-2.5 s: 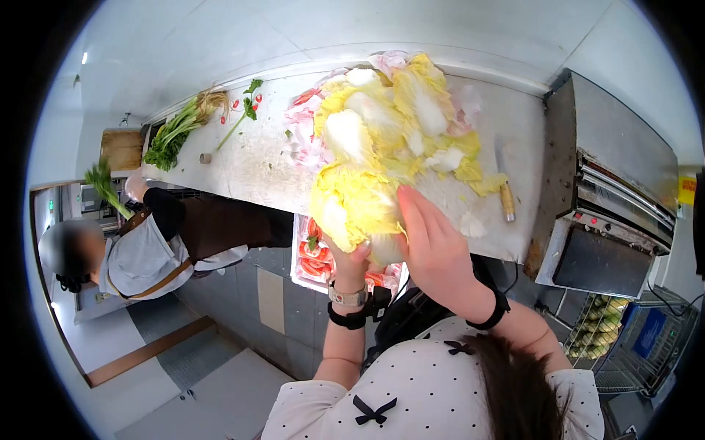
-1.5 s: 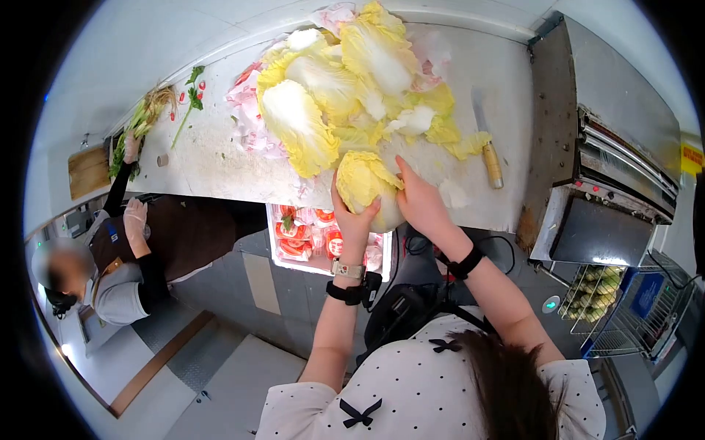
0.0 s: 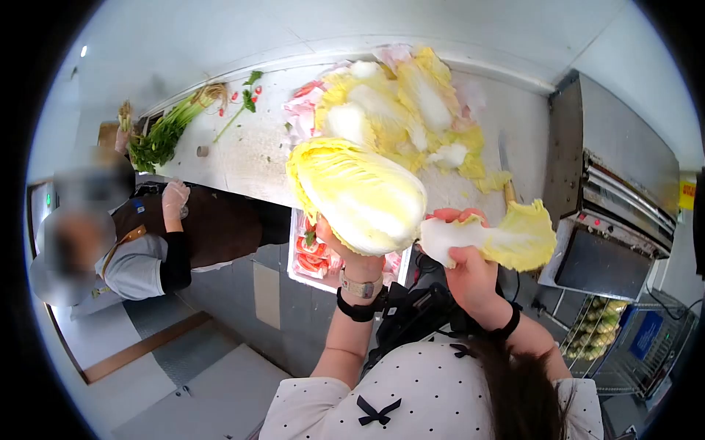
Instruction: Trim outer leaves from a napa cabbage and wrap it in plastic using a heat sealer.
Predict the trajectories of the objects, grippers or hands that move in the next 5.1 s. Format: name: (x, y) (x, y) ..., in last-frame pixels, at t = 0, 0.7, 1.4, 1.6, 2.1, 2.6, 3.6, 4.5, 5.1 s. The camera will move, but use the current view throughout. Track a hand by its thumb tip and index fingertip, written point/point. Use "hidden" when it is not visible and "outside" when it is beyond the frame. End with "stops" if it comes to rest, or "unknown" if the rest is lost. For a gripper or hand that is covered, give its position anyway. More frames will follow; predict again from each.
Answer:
napa cabbage head: (358, 195) (252, 227) (267, 272) (272, 271) (301, 254) (328, 222) (353, 241) (332, 263) (307, 254)
loose yellow cabbage leaf: (490, 239) (421, 96) stops
left hand: (313, 212)/(330, 175) (232, 277)/(239, 204) (257, 316)/(256, 230) (264, 314)/(260, 231) (293, 297)/(292, 219) (298, 235)/(303, 201) (325, 226)/(386, 210) (322, 271)/(350, 222) (242, 273)/(272, 218)
right hand: (456, 255)/(462, 218) (388, 154)/(400, 101) (335, 349)/(324, 389) (333, 355)/(327, 390) (404, 276)/(407, 278) (444, 192)/(440, 184) (432, 261)/(441, 237) (357, 362)/(372, 357) (373, 325)/(380, 328)

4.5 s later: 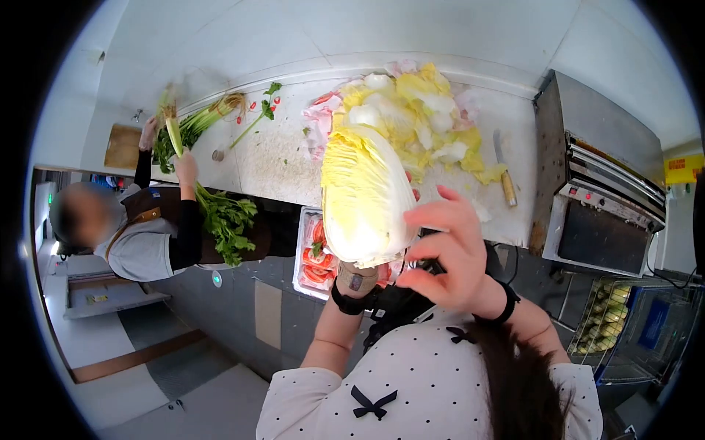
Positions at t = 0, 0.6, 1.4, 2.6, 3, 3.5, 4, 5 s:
napa cabbage head: (366, 198) (337, 196) (337, 202) (336, 206) (335, 206) (332, 205) (338, 190) (454, 177)
left hand: (359, 197)/(380, 167) (278, 211)/(316, 156) (293, 206)/(322, 166) (287, 216)/(323, 167) (282, 229)/(318, 164) (290, 213)/(314, 170) (314, 187)/(342, 162) (373, 188)/(384, 152)
right hand: (396, 269)/(414, 248) (413, 218)/(422, 208) (418, 218)/(424, 211) (426, 233)/(422, 220) (426, 232)/(426, 218) (433, 221)/(438, 215) (470, 210)/(463, 186) (514, 192)/(474, 177)

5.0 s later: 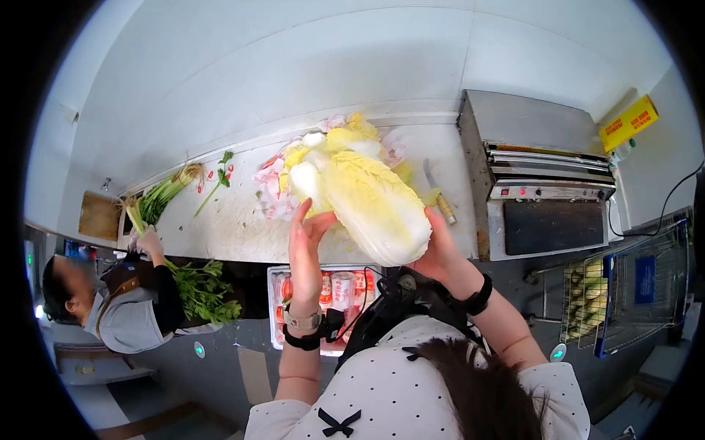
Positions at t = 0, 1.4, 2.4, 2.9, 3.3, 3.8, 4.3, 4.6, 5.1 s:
napa cabbage head: (377, 209) (585, 150) (559, 125) (561, 118) stops
clear plastic wrap sheet: hidden hidden (559, 165) (561, 166) (558, 167) (576, 170) (590, 192) (594, 208) (584, 87)
left hand: (300, 227)/(309, 200) (526, 189)/(511, 177) (526, 168)/(519, 165) (520, 159)/(512, 161) (513, 153)/(508, 155) (538, 165)/(535, 170) (576, 213)/(574, 217) (582, 240)/(580, 253) (535, 43)/(548, 52)
right hand: (423, 206)/(389, 204) (597, 157)/(589, 141) (575, 123)/(569, 111) (592, 166)/(597, 168) (588, 166)/(590, 166) (612, 180)/(614, 181) (637, 219)/(639, 216) (641, 232)/(642, 234) (604, 81)/(595, 76)

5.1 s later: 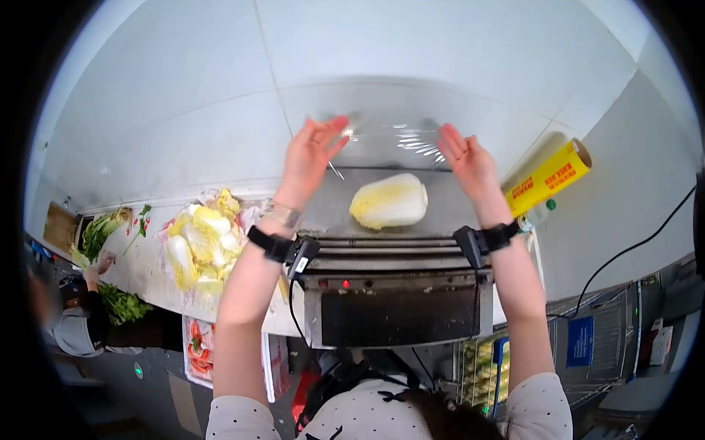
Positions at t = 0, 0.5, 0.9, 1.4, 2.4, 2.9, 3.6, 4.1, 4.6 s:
napa cabbage head: (389, 201) (389, 201) (394, 201) (410, 281) (381, 358) (352, 395) (337, 380) (336, 365) (325, 381)
clear plastic wrap sheet: (390, 165) (389, 206) (394, 208) (408, 280) (379, 347) (351, 393) (336, 371) (331, 355) (330, 374)
left hand: (313, 122)/(327, 130) (380, 191)/(385, 182) (384, 222)/(385, 184) (395, 298)/(397, 257) (384, 355)/(374, 350) (346, 395)/(353, 380) (262, 291)/(266, 289) (301, 306)/(295, 311) (336, 324)/(325, 324)
right hand: (473, 137)/(456, 133) (401, 182)/(401, 171) (413, 213)/(407, 177) (428, 288)/(435, 253) (408, 349)/(401, 347) (402, 356)/(388, 356) (349, 384)/(333, 359) (351, 369)/(336, 340) (343, 406)/(320, 359)

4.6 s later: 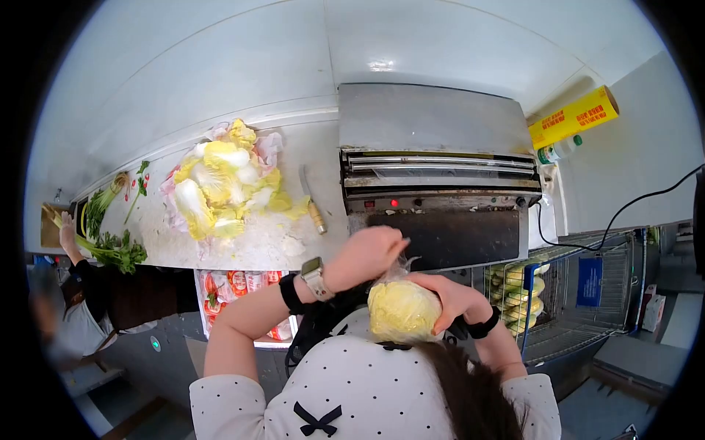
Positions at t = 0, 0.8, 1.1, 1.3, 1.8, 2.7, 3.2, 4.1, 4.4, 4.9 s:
napa cabbage head: (404, 312) (408, 292) (408, 297) (402, 280) (367, 238) (368, 286) (382, 272) (398, 323) (397, 335) (381, 289)
clear plastic wrap sheet: (403, 304) (408, 292) (408, 297) (404, 281) (388, 236) (382, 272) (402, 265) (424, 312) (396, 331) (381, 289)
left hand: (407, 244)/(391, 246) (408, 239)/(414, 203) (398, 300)/(429, 239) (389, 267)/(416, 235) (336, 244)/(361, 198) (353, 290)/(370, 249) (355, 296)/(368, 231) (365, 355)/(390, 285) (360, 363)/(396, 285) (357, 288)/(373, 270)
right hand: (432, 337)/(394, 287) (418, 287)/(402, 269) (401, 262)/(389, 276) (430, 223)/(400, 256) (452, 238)/(460, 201) (490, 216)/(484, 202) (440, 249)/(446, 244) (483, 238)/(486, 240) (392, 278)/(387, 272) (451, 242)/(418, 231)

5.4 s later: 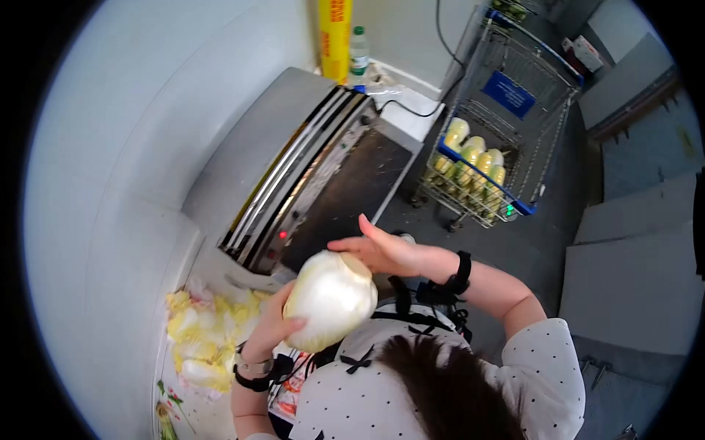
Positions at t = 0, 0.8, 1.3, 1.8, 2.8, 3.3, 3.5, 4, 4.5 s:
napa cabbage head: (329, 300) (521, 133) (511, 160) (512, 159) hidden hidden hidden hidden hidden
clear plastic wrap sheet: (329, 300) (521, 133) (511, 160) (512, 159) hidden hidden hidden hidden hidden
cabbage in red and white bag: hidden hidden hidden hidden (309, 379) (309, 379) (311, 382) (297, 414) outside
left hand: (307, 318)/(314, 285) (460, 129)/(454, 123) (423, 140)/(414, 135) (411, 153)/(402, 149) (312, 389)/(314, 393) (310, 362)/(301, 370) (307, 367)/(299, 373) (298, 422)/(296, 429) outside/(250, 431)
right hand: (358, 217)/(323, 252) (535, 132)/(520, 140) (507, 157)/(521, 166) (514, 157)/(518, 161) (323, 366)/(319, 360) (343, 341)/(343, 336) (354, 323)/(354, 321) (312, 383)/(301, 381) outside/(225, 414)

